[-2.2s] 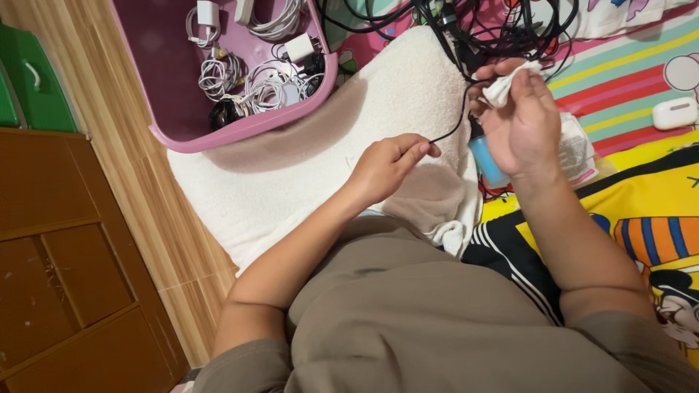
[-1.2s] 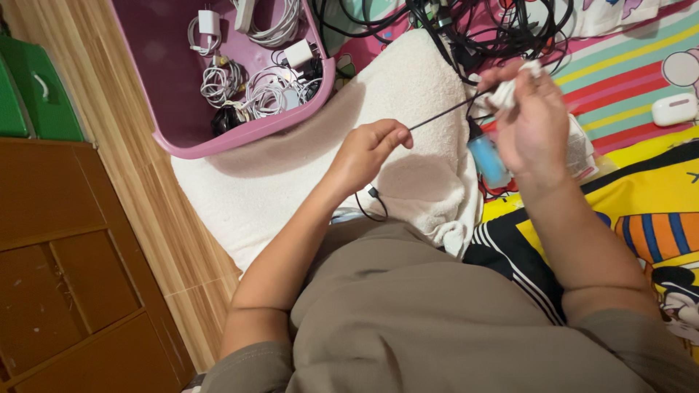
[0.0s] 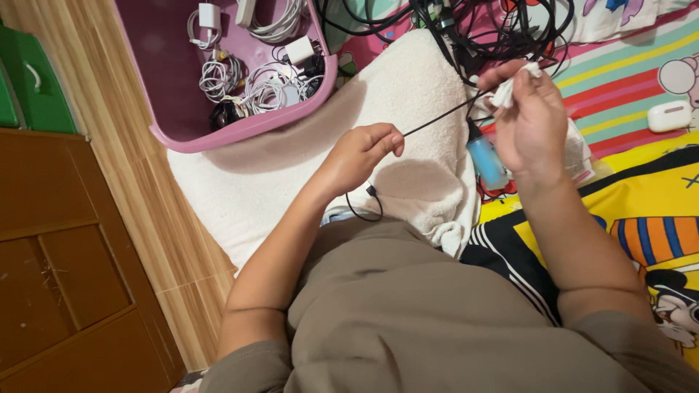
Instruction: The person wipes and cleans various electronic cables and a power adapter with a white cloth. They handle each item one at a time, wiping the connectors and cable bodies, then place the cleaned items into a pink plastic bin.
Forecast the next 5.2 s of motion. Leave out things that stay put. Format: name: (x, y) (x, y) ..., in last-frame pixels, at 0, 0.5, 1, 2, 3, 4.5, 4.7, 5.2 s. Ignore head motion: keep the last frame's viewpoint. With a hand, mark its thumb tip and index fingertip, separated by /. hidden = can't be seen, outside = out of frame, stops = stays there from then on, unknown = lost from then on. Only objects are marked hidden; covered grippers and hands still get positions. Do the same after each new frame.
thin black USB cable: (424, 124) (421, 143) (431, 134) (427, 140) (418, 143) (433, 142) stops
small white cleaning wipe: (507, 90) (438, 139) (479, 109) (447, 130) (443, 137) (487, 108) (486, 106) (469, 120)
left hand: (399, 141)/(394, 155) (417, 146)/(429, 143) (421, 146)/(431, 156) (427, 147)/(431, 163) (427, 138)/(427, 117) (428, 148)/(431, 166) stops
right hand: (526, 71)/(509, 72) (435, 134)/(421, 136) (487, 93)/(469, 101) (452, 120)/(433, 120) (442, 131)/(429, 137) (493, 96)/(478, 99) (493, 92)/(476, 95) (470, 107)/(455, 111)

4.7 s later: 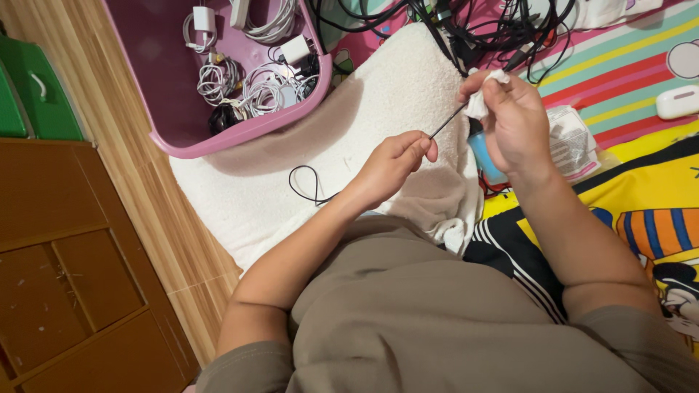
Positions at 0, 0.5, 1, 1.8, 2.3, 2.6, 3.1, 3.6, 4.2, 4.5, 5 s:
thin black USB cable: (431, 136) (433, 136) (416, 138) (370, 176) (391, 163) (410, 165) (423, 139) (393, 156) (388, 147) (377, 146) (408, 145)
small white cleaning wipe: (481, 98) (464, 113) (463, 104) (400, 130) stops
left hand: (427, 142)/(433, 160) (430, 142)/(434, 161) (415, 148)/(425, 142) (386, 127)/(396, 119) (372, 104)/(394, 101) (370, 109)/(392, 118) (390, 137)/(399, 157) (377, 118)/(395, 131) (374, 111)/(391, 115) (347, 97)/(360, 107) (368, 121)/(382, 139)
right hand: (490, 83)/(473, 87) (468, 99)/(452, 104) (465, 96)/(449, 93) (426, 126)/(414, 103) (410, 178)/(399, 182) (463, 144)/(471, 159) (484, 77)/(455, 88) (410, 173)/(392, 165) (398, 177)/(389, 177) (420, 175)/(417, 187) (485, 91)/(488, 123)

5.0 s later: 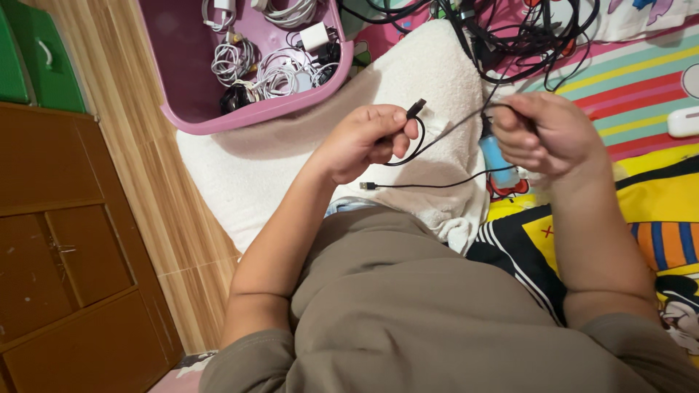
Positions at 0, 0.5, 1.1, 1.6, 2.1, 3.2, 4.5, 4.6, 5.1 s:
thin black USB cable: (435, 142) (453, 131) (421, 138) (389, 116) (375, 113) (410, 135) (426, 138) (428, 138) (432, 137)
left hand: (399, 114)/(410, 133) (417, 131)/(425, 143) (431, 138)/(437, 139) (355, 78)/(372, 83) (335, 72)/(349, 78) (406, 109)/(429, 120) (409, 114)/(416, 129) (411, 115)/(418, 130) (417, 122)/(430, 124)
right hand: (519, 95)/(518, 127) (479, 108)/(452, 115) (422, 175)/(416, 170) (439, 172)/(420, 164) (477, 107)/(478, 131) (419, 171)/(414, 154) (448, 128)/(435, 121) (446, 129)/(434, 125) (430, 150)/(445, 122)

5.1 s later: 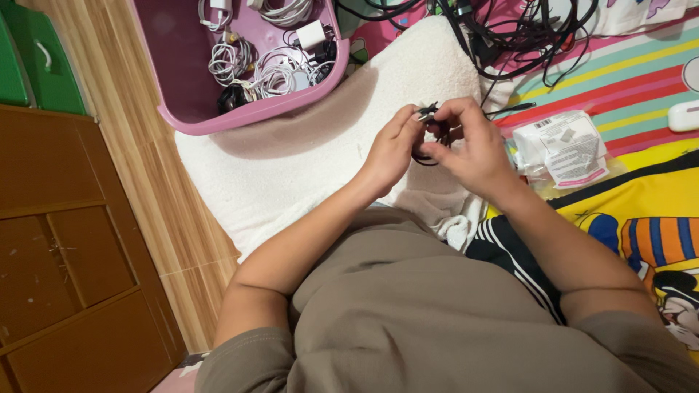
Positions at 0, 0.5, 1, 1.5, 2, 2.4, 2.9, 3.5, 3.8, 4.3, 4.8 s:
thin black USB cable: (431, 133) (426, 133) (428, 130) (433, 142) (435, 146) (438, 158) (443, 155) (428, 140) (393, 137) (278, 107) (205, 81)
left hand: (415, 118)/(429, 120) (417, 119)/(416, 120) (416, 113)/(415, 129) (424, 126)/(421, 130) (428, 129)/(425, 145) (427, 137)/(443, 132) (442, 138)/(450, 138) (415, 127)/(418, 93) (380, 111)/(368, 105) (235, 75)/(231, 70) (129, 78)/(124, 66)
right hand: (429, 146)/(444, 117) (449, 118)/(471, 106) (466, 97)/(474, 83) (453, 131)/(446, 120) (455, 127)/(452, 103) (438, 142)/(429, 125) (439, 139)/(439, 127) (443, 102)/(440, 100) (398, 101)/(387, 91) (251, 70)/(247, 72) (183, 43)/(183, 42)

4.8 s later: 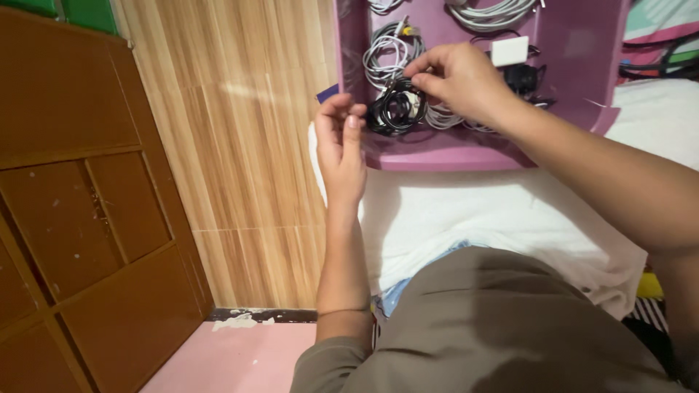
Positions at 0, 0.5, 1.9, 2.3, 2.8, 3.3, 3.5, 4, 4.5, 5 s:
thin black USB cable: (399, 109) (392, 122) (352, 96) stops
small white cleaning wipe: (583, 181) (583, 181) (583, 181) hidden hidden hidden hidden hidden hidden (605, 182)
black multi-head cable with beige tape: (641, 56) (641, 56) (641, 56) (641, 56) (641, 56) (677, 68) outside outside (624, 153) (598, 133)
left hand: (353, 116)/(347, 96) (364, 115)/(359, 96) (664, 209)/(671, 198) outside outside outside outside outside (612, 284)/(629, 274) (579, 264)/(595, 257)
right hand: (416, 80)/(410, 74) (383, 103)/(383, 97) outside outside outside outside outside outside outside (652, 226)/(660, 214)

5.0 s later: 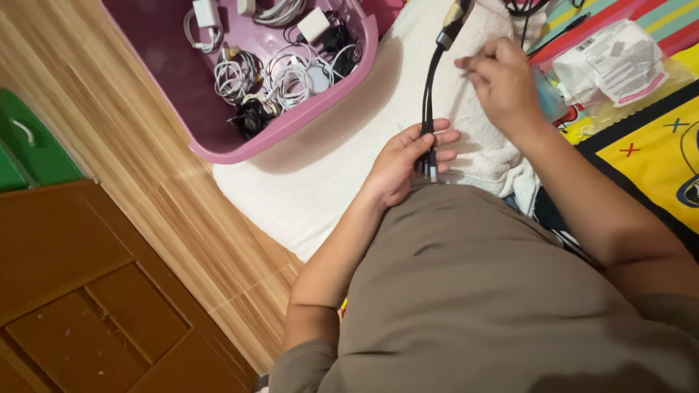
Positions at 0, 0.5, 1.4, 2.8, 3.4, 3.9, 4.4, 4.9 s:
small white cleaning wipe: (466, 72) (423, 174) (427, 190) (419, 137) (427, 139) (444, 113) (448, 103) (447, 109)
black multi-head cable with beige tape: (446, 39) (439, 39) (415, 79) (430, 51) (443, 49) (468, 52) (465, 51) (475, 63)
left hand: (430, 136)/(446, 125) (416, 131)/(445, 125) (422, 141)/(435, 128) (434, 148)/(445, 149) (435, 150)/(442, 162) (438, 153)/(450, 156) (448, 158)/(461, 162) (438, 149)/(449, 160)
right hand: (469, 75)/(460, 62) (436, 174)/(434, 165) (443, 190)/(437, 182) (429, 136)/(429, 127) (428, 140)/(418, 115) (449, 111)/(432, 110) (458, 99)/(440, 117) (451, 104)/(448, 96)

